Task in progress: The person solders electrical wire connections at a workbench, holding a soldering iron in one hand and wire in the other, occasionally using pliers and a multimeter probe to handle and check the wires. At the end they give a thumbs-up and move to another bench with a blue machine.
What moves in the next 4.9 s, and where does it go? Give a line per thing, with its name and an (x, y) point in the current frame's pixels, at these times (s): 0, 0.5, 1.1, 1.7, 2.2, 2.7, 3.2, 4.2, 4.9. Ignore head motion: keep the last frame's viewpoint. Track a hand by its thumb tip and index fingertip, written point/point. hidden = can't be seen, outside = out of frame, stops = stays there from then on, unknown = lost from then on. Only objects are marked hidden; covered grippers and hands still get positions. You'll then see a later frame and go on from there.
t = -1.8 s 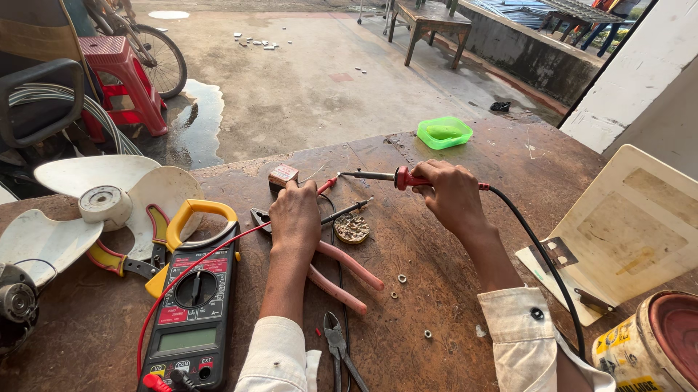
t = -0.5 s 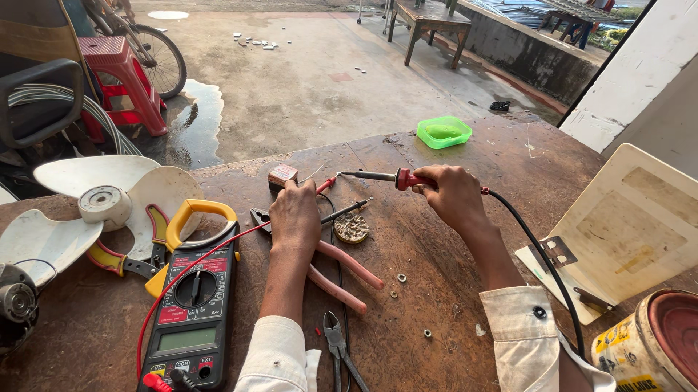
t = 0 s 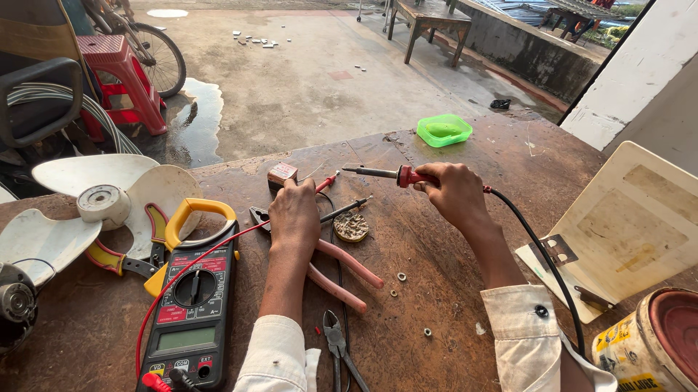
right hand: (415, 186)/(417, 171) (419, 186)/(419, 171) (416, 189)/(418, 175) (417, 187)/(418, 173) (417, 187)/(419, 173) (417, 188)/(418, 173) (416, 188)/(416, 174) (416, 181)/(420, 168) (426, 185)/(430, 177)

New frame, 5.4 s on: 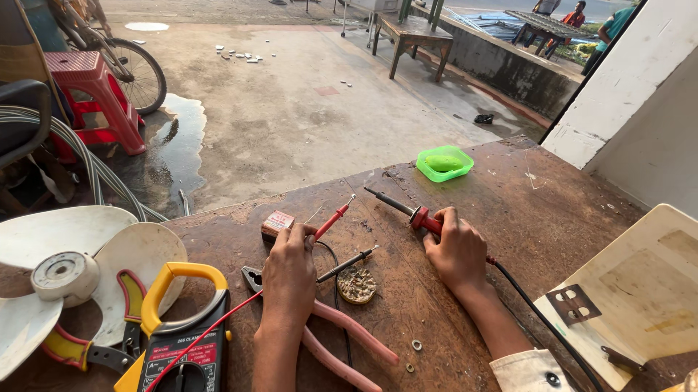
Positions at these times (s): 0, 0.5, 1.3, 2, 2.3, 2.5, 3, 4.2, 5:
red multimeter probe: (332, 220) (330, 221) (390, 229) (395, 216) (393, 218) (394, 216) (395, 213) (401, 210) (385, 223)
left hand: (308, 237)/(310, 235) (307, 236)/(310, 234) (372, 244)/(384, 239) (361, 241)/(355, 243) (359, 243)/(354, 244) (360, 243)/(356, 245) (365, 242)/(361, 247) (370, 241)/(368, 245) (366, 244)/(362, 235)
right hand: (428, 234)/(441, 219) (431, 232)/(436, 208) (380, 251)/(385, 232) (390, 228)/(383, 222) (391, 226)/(384, 220) (394, 224)/(387, 218) (394, 222)/(386, 216) (398, 218)/(391, 211) (373, 237)/(369, 220)

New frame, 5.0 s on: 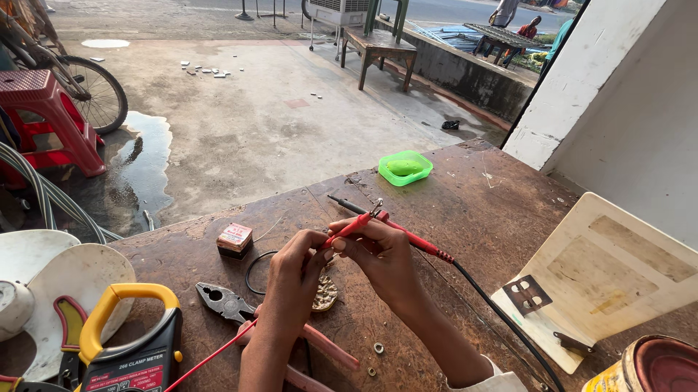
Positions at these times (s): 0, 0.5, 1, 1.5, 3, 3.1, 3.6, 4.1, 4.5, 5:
red multimeter probe: (349, 229) (350, 231) (358, 217) (357, 217) (288, 244) stops
left hand: (330, 251)/(327, 242) (330, 248)/(326, 240) (334, 249)/(332, 247) (336, 251)/(333, 248) (282, 227)/(301, 298) (278, 225)/(299, 296) (276, 227)/(293, 290) (274, 227)/(294, 290) (331, 232)/(337, 293) (587, 301)/outside
right hand: (337, 244)/(333, 227) (339, 244)/(333, 231) (353, 224)/(344, 219) (351, 222)/(344, 219) (376, 187)/(357, 255) (381, 184)/(362, 250) (384, 184)/(363, 251) (383, 184)/(363, 253) (417, 197)/(381, 263) outside

